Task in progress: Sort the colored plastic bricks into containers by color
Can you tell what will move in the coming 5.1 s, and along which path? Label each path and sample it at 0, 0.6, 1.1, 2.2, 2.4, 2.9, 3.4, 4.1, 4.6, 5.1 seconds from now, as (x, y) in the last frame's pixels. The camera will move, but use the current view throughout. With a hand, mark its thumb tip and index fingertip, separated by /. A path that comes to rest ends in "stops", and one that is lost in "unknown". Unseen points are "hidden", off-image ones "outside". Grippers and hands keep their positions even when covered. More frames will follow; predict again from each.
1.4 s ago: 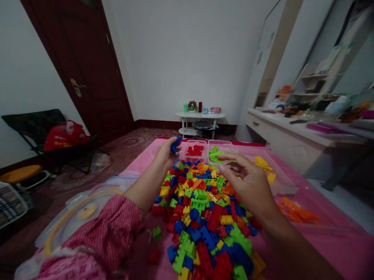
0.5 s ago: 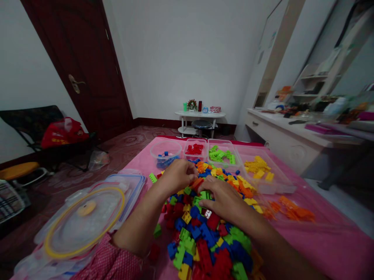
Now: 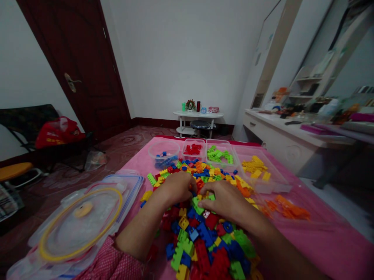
green brick: (208, 198) (214, 185) hidden hidden hidden hidden hidden hidden hidden hidden
orange brick: (199, 186) (200, 185) (198, 184) (217, 171) (232, 171) hidden hidden hidden hidden hidden
long red brick: (213, 221) (213, 221) (213, 221) (213, 221) (213, 221) (213, 221) (215, 225) (227, 177) (212, 172) (205, 152)
left hand: (189, 195)/(196, 193) (193, 191)/(195, 190) (200, 177)/(203, 169) (211, 177)/(210, 174) (213, 173)/(214, 172) (218, 196)/(223, 183) (199, 180)/(197, 178) (222, 265)/(228, 262) (211, 178)/(206, 171) (184, 155)/(185, 154)
right hand: (202, 201)/(202, 196) (211, 189)/(210, 185) (223, 151)/(227, 148) (208, 180)/(204, 171) (226, 173)/(222, 165) (248, 184)/(241, 177) (222, 231)/(210, 208) (225, 181)/(230, 178) (213, 176)/(216, 175) (204, 157)/(206, 158)

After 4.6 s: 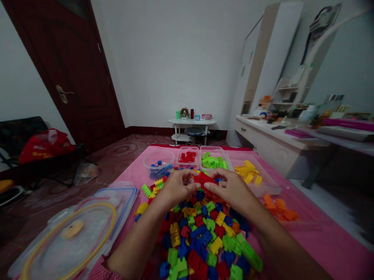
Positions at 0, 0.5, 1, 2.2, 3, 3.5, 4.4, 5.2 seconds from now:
long red brick: (204, 180) (200, 161) hidden hidden hidden hidden hidden hidden
long green brick: (182, 194) (182, 194) (182, 194) (187, 177) (206, 161) hidden hidden hidden
green brick: hidden hidden hidden (201, 178) (207, 166) hidden hidden hidden
left hand: (204, 186)/(200, 179) (178, 164)/(179, 163) (184, 179)/(183, 179) (189, 173)/(191, 172) (194, 175)/(192, 169) (193, 181)/(195, 177) (207, 212)/(211, 204) (160, 206)/(164, 199)
right hand: (206, 183)/(209, 182) (197, 165)/(200, 166) (199, 175)/(198, 172) (201, 183)/(201, 179) (203, 170)/(206, 168) (212, 171)/(211, 169) (226, 188)/(216, 183) (208, 190)/(201, 188)

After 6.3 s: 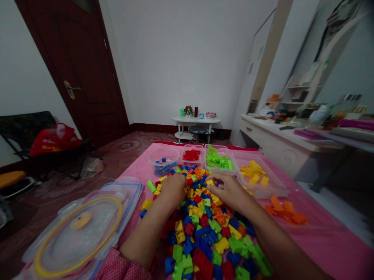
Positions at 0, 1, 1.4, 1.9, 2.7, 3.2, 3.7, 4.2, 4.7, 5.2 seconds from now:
yellow brick: (210, 183) (210, 181) (258, 166) hidden hidden hidden hidden hidden hidden hidden
long yellow brick: hidden (242, 188) (242, 188) (236, 184) (249, 173) hidden hidden hidden hidden hidden
orange brick: hidden hidden (216, 192) (216, 192) (216, 192) (215, 192) (224, 178) (271, 181) hidden hidden
long orange brick: hidden hidden (221, 212) (221, 212) (221, 212) (221, 212) (221, 212) (221, 212) (218, 210) (210, 187)
right hand: (209, 186)/(206, 183) (203, 183)/(198, 174) (257, 162)/(258, 162) (236, 184)/(233, 183) (241, 173)/(239, 170) (220, 196)/(212, 189) (220, 184)/(221, 181) (275, 187)/(272, 181) (237, 197)/(227, 193) (225, 202)/(215, 191)

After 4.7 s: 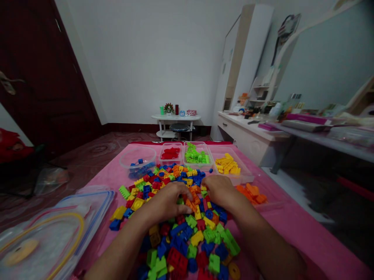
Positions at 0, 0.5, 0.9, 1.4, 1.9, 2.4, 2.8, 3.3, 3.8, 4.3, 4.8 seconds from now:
long orange brick: (191, 205) (183, 184) (177, 176) hidden hidden hidden hidden hidden hidden hidden hidden
small orange brick: hidden (194, 193) (195, 177) hidden hidden hidden hidden hidden hidden hidden hidden
long orange brick: hidden hidden hidden hidden hidden (195, 185) (197, 181) (215, 185) (233, 188) stops
left hand: (190, 212)/(192, 203) (183, 186)/(180, 187) (180, 172)/(178, 175) (192, 182)/(189, 178) (189, 202)/(201, 190) (186, 184)/(187, 183) (188, 178)/(183, 177) (187, 174)/(184, 174) (184, 176)/(183, 176) (159, 174)/(162, 168) (178, 181)/(179, 169)
right hand: (211, 189)/(203, 186) (200, 195)/(191, 186) (193, 181)/(194, 180) (201, 170)/(207, 175) (225, 181)/(220, 176) (205, 183)/(199, 177) (194, 185)/(190, 180) unknown

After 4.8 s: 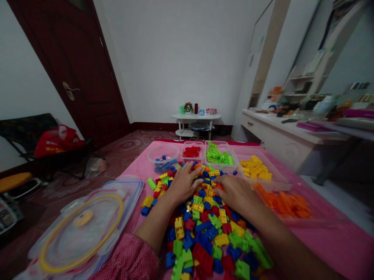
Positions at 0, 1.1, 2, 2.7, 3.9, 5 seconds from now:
small orange brick: (218, 187) (206, 174) hidden hidden hidden hidden
left hand: (201, 180)/(202, 168) (212, 177)/(205, 172) (208, 172)/(205, 171) (192, 166)/(192, 166) (197, 189)/(199, 187) (194, 186)/(197, 185)
right hand: (219, 187)/(216, 182) (212, 185)/(207, 179) (279, 189)/(274, 184) (278, 189)/(271, 183) outside (248, 276)/(250, 224)

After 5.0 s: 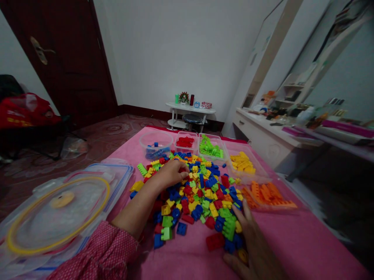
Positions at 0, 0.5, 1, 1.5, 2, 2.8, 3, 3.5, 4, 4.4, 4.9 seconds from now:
orange brick: hidden hidden (206, 185) (206, 185) (206, 185) (207, 180) (207, 179) (207, 176) (214, 170) (198, 171) (209, 166)
yellow toy wheel: (243, 255) (225, 229) stops
left hand: (187, 174)/(189, 174) (185, 170)/(186, 172) (186, 166)/(186, 167) (186, 167)/(186, 167) (186, 168)/(187, 167) (184, 165)/(185, 164) (182, 165)/(184, 163) (183, 166)/(181, 168) (189, 168)/(190, 169) (199, 152)/(209, 159) (209, 153)/(217, 154)
right hand: (228, 252)/(236, 211) (198, 211)/(206, 175) (231, 184)/(232, 172) (223, 181)/(218, 174) (227, 184)/(220, 175) (201, 186)/(195, 183) (192, 171)/(191, 172) (206, 166)/(202, 166) (214, 172)/(213, 169) (209, 161)/(207, 153) (208, 170)/(199, 161)

